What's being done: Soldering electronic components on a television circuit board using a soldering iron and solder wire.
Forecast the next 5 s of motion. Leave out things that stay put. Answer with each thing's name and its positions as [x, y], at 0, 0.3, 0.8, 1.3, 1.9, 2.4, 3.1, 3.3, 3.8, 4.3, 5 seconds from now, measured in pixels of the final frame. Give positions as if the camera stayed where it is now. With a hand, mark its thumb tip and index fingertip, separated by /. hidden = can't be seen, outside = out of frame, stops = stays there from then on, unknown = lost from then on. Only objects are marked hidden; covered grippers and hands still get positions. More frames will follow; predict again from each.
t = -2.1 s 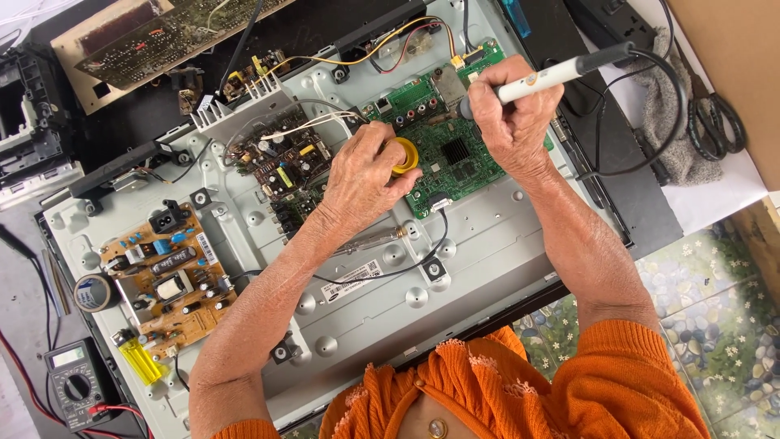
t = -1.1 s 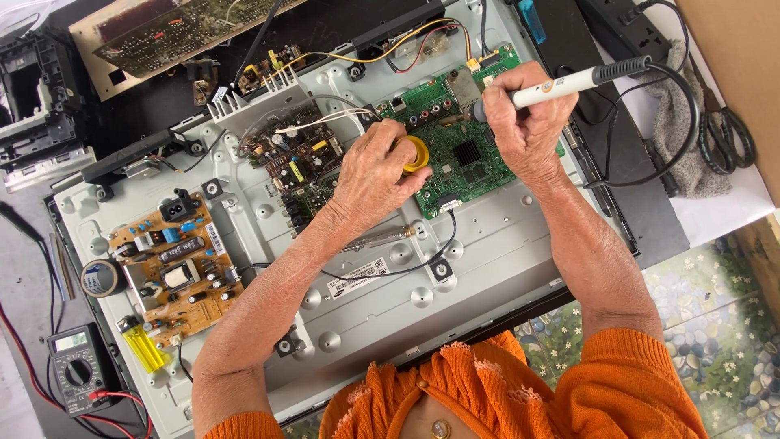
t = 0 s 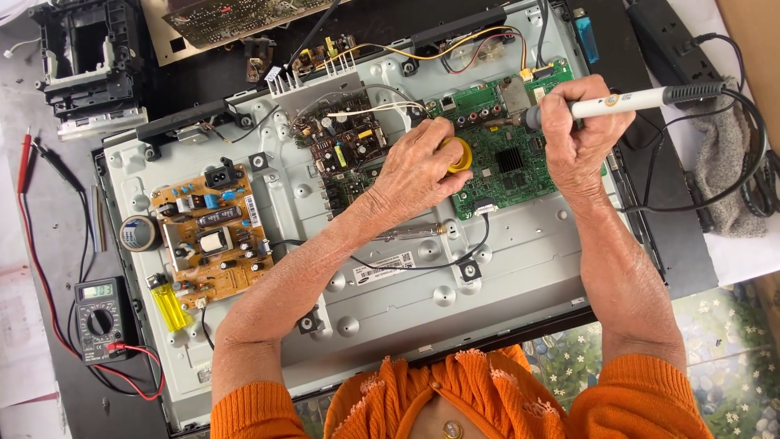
white soldering iron: [606, 104] [607, 104] [615, 101] [622, 102] [591, 92] [593, 101] [580, 108] stops
yellow solder wire spool: [456, 154] [454, 154] [455, 155] [459, 152] [442, 232] [455, 220] stops
left hand: [468, 173]/[451, 152] [467, 174]/[450, 152] [464, 173]/[449, 154] [466, 167]/[450, 156] [462, 243]/[439, 235] [475, 232]/[455, 228] [474, 225]/[452, 222] stops
right hand: [557, 93]/[554, 108] [558, 95]/[555, 106] [563, 96]/[559, 107] [571, 97]/[561, 106] [535, 100]/[520, 121] [542, 105]/[527, 134] [525, 112]/[519, 136] [529, 111]/[521, 135] stops

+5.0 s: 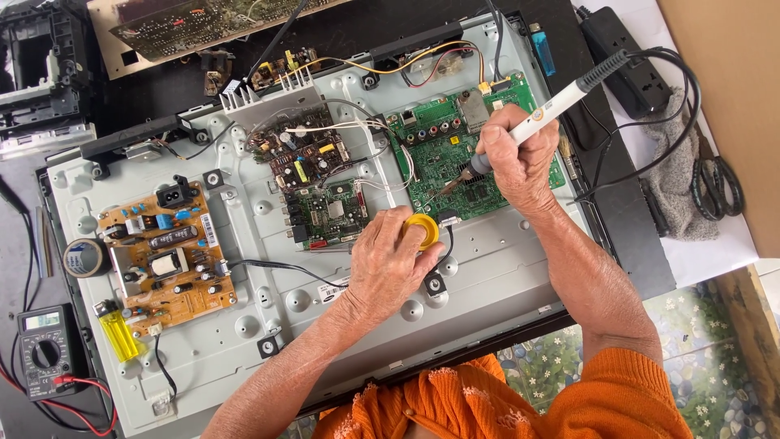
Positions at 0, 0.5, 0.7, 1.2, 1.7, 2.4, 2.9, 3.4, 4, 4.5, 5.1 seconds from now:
white soldering iron: [534, 122] [530, 123] [531, 123] [532, 123] [533, 119] [532, 116] [528, 117] [526, 115] [483, 170] [445, 190] [460, 177]
yellow solder wire spool: [420, 232] [419, 239] [419, 236] [417, 237] [416, 238] [416, 238] [416, 238] [417, 240] [364, 226] [297, 225] [312, 230]
left hand: [442, 240]/[419, 237] [440, 246]/[419, 245] [440, 243]/[418, 243] [439, 245]/[416, 245] [438, 246]/[415, 244] [438, 246]/[414, 246] [436, 247]/[414, 244] [437, 247]/[417, 245] [393, 234]/[366, 238] [326, 233]/[301, 239] [340, 237]/[315, 242]
right hand: [487, 123]/[481, 149] [486, 122]/[481, 150] [484, 125]/[479, 152] [485, 123]/[480, 151] [485, 123]/[481, 151] [486, 120]/[480, 150] [480, 122]/[477, 153] [482, 117]/[478, 149] [432, 208]/[425, 191] [400, 224]/[396, 204] [412, 204]/[414, 186]

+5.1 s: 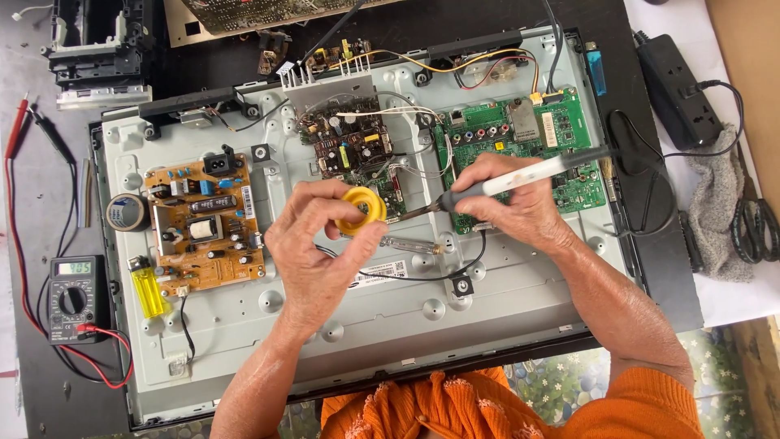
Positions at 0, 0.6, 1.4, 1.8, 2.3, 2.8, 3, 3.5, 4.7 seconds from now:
white soldering iron: [507, 180] [584, 143] [562, 139] [570, 139] [576, 139] [578, 137] stops
yellow solder wire spool: [361, 211] [438, 239] [441, 243] [442, 240] [440, 237] stops
left hand: [386, 222]/[361, 223] [458, 248]/[437, 246] [458, 249]/[438, 247] [458, 250]/[439, 244] [456, 247]/[438, 241] stops
right hand: [454, 201]/[458, 184] [537, 142]/[521, 160] [523, 139]/[514, 159] [532, 137]/[520, 157] [532, 141]/[521, 160] [536, 139]/[526, 158] stops

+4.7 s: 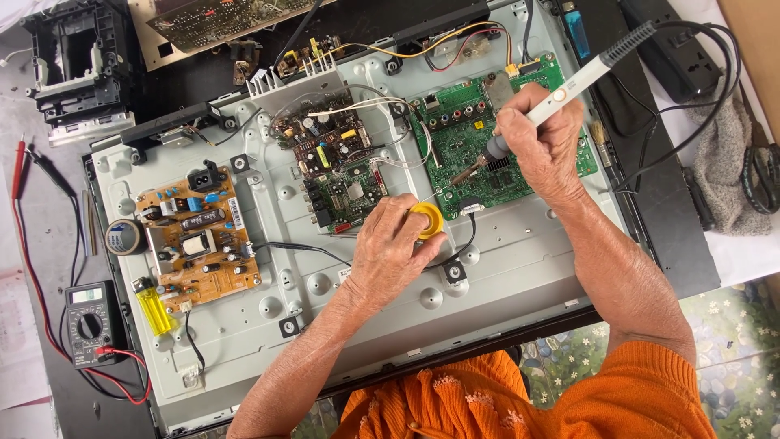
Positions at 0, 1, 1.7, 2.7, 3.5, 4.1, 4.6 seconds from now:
white soldering iron: [552, 101] [550, 102] [594, 87] [569, 95] stops
yellow solder wire spool: [424, 221] [425, 221] [438, 207] stops
left hand: [444, 229]/[423, 224] [444, 229]/[424, 226] [453, 218]/[437, 210] [441, 219]/[438, 191] stops
right hand: [506, 109]/[500, 133] [495, 110]/[495, 131] [552, 86]/[533, 111] [525, 99]/[515, 125] stops

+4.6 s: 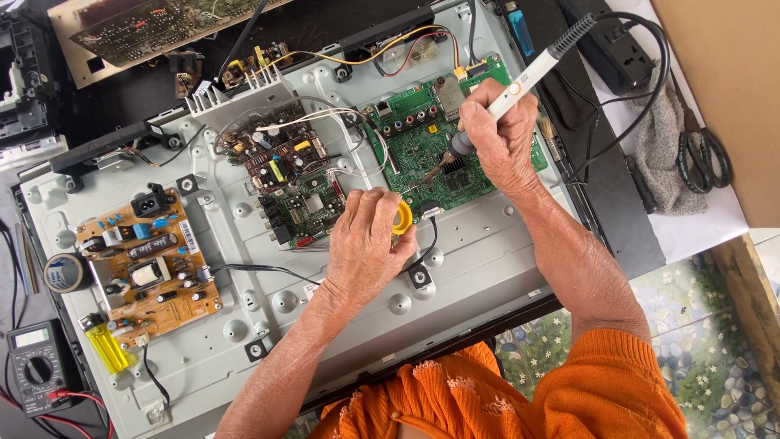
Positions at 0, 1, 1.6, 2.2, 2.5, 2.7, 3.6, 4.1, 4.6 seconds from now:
left hand: [402, 223]/[395, 200] [404, 226]/[397, 209] [402, 225]/[393, 210] [399, 229]/[394, 213] [402, 231]/[396, 215] [403, 232]/[397, 216] [408, 239]/[401, 209] stops
right hand: [468, 104]/[463, 127] [464, 93]/[469, 120] [464, 94]/[470, 118] [464, 94]/[472, 116] [464, 94]/[473, 116] [465, 93]/[473, 116] [468, 93]/[471, 114] [469, 87]/[478, 116] [475, 88]/[476, 114]

